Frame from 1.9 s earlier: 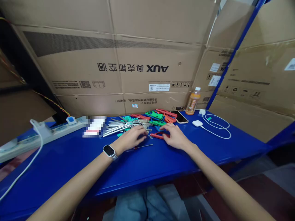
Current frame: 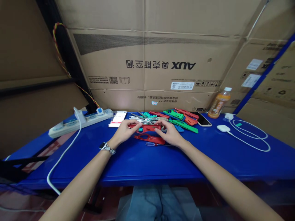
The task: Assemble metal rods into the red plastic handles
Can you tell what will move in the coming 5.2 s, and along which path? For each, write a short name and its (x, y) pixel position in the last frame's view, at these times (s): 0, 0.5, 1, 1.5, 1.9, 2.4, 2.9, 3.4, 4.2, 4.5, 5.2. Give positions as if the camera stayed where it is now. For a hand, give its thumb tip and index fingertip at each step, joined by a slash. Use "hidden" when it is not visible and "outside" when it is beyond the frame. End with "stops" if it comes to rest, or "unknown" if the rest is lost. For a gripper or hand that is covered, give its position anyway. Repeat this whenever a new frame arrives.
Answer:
red plastic handle shell (cover half): (150, 128) (153, 128) (156, 123) (158, 116) (154, 111) (156, 113) stops
metal rod with igniter assembly: hidden hidden hidden hidden hidden hidden (151, 108) (144, 118) (141, 130) (141, 132) (130, 140)
left hand: (143, 124)/(140, 129) (146, 143)/(145, 137) (142, 136)/(141, 135) (143, 116)/(144, 112) (141, 117)/(145, 117) (146, 117)/(146, 118) (148, 108)/(152, 107) (144, 120)/(147, 118) (139, 133)/(139, 134) (138, 134)/(140, 135) (148, 140)/(149, 140)
right hand: (156, 129)/(155, 126) (162, 127)/(161, 127) (158, 131)/(157, 132) (157, 120)/(157, 118) (156, 113)/(158, 114) (160, 118)/(157, 117) (159, 114)/(157, 113) (158, 124)/(155, 120) (157, 134)/(155, 132) (152, 135)/(153, 135) (153, 139)/(149, 140)

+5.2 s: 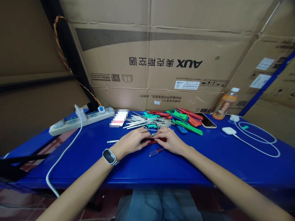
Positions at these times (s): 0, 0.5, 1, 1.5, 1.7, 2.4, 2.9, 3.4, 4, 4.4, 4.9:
metal rod with igniter assembly: (131, 141) (131, 140) (130, 139) (131, 140) (130, 140) (131, 139) (132, 138) (133, 138) (139, 137) stops
left hand: (150, 141)/(152, 141) (150, 141)/(151, 144) (149, 140)/(149, 144) (148, 145)/(149, 148) (149, 145)/(150, 147) (151, 144)/(151, 146) (152, 143)/(153, 142) (154, 143)/(155, 140) (146, 137)/(148, 136) (144, 137)/(146, 138) (143, 138)/(145, 141)
right hand: (155, 140)/(151, 140) (158, 141)/(154, 142) (158, 140)/(154, 141) (158, 142)/(153, 142) (158, 142)/(154, 142) (157, 135)/(156, 135) (159, 139)/(158, 139) (160, 139)/(157, 140) (161, 138)/(158, 139) (154, 137)/(153, 137) (157, 137)/(155, 139)

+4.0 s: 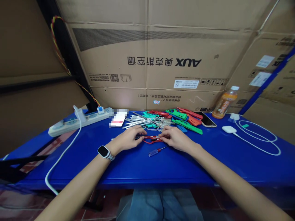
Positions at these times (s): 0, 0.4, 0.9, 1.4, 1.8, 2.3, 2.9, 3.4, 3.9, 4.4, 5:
red plastic handle shell (base half): (153, 139) (150, 140) (152, 140) (152, 140) (151, 140) (152, 140) (151, 140) (151, 141) (151, 140) (151, 140) (159, 140)
left hand: (145, 137)/(148, 136) (144, 137)/(146, 138) (143, 138)/(145, 141) (145, 138)/(147, 140) (142, 138)/(143, 139) (142, 138)/(145, 139) (141, 138)/(144, 140) (141, 138)/(143, 141) (142, 138)/(143, 141) (144, 138)/(143, 141) (146, 129)/(145, 130)
right hand: (160, 138)/(158, 139) (154, 137)/(153, 137) (157, 137)/(154, 139) (157, 137)/(155, 139) (157, 136)/(155, 139) (157, 137)/(156, 138) (158, 137)/(156, 139) (158, 137)/(156, 138) (158, 136)/(156, 139) (157, 136)/(156, 139) (161, 115)/(159, 116)

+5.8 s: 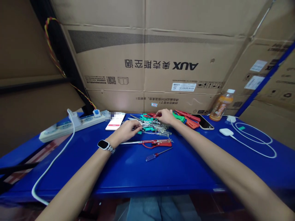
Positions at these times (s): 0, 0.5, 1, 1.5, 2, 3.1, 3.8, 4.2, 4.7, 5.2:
red plastic handle shell (base half): (157, 144) (157, 144) (157, 144) (157, 144) (157, 144) (155, 145) (150, 145) stops
small green plastic trigger: hidden hidden hidden (148, 120) (152, 131) (152, 144) stops
left hand: (142, 128)/(141, 131) (143, 128)/(142, 131) (145, 129)/(144, 132) (146, 126)/(148, 119) (149, 131)/(154, 130) (150, 142)/(151, 144) (147, 146)/(147, 145) (147, 146)/(147, 147) (146, 145)/(147, 148) (144, 145)/(147, 145)
right hand: (157, 117)/(155, 117) (149, 119)/(151, 120) (149, 119)/(152, 120) (151, 118)/(151, 123) (152, 127)/(153, 136) (159, 147)/(154, 147) (152, 144)/(151, 142) (153, 143)/(152, 143) stops

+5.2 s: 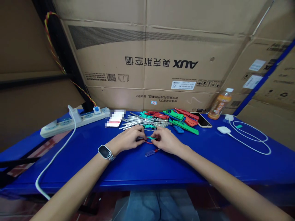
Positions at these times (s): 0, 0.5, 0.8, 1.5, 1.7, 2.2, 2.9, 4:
red plastic handle shell (base half): (151, 141) (158, 139) (158, 138) (152, 140) stops
red plastic handle shell (cover half): (157, 115) (157, 112) (157, 113) (155, 124) (153, 127) (148, 137) (149, 138) (151, 136)
left hand: (144, 141)/(146, 141) (149, 130)/(148, 132) (154, 143)/(151, 136) (137, 121)/(136, 128) (139, 124)/(137, 129) (137, 128)/(139, 130) (142, 139)/(142, 137) (141, 138)/(142, 134)
right hand: (153, 141)/(152, 141) (156, 115)/(157, 113) (157, 114)/(157, 114) (155, 128)/(153, 128) (154, 132)/(150, 125) (152, 143)/(151, 136) (153, 142)/(151, 138) (158, 140)/(154, 138)

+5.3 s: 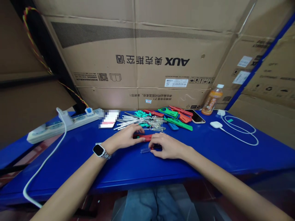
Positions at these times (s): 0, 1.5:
red plastic handle shell (base half): (146, 139) (153, 141)
red plastic handle shell (cover half): (146, 137) (152, 139)
small screwdriver with clear handle: (148, 149) (164, 119)
left hand: (145, 139)/(144, 135) (158, 135)/(158, 132)
right hand: (153, 151)/(151, 151) (162, 117)/(166, 115)

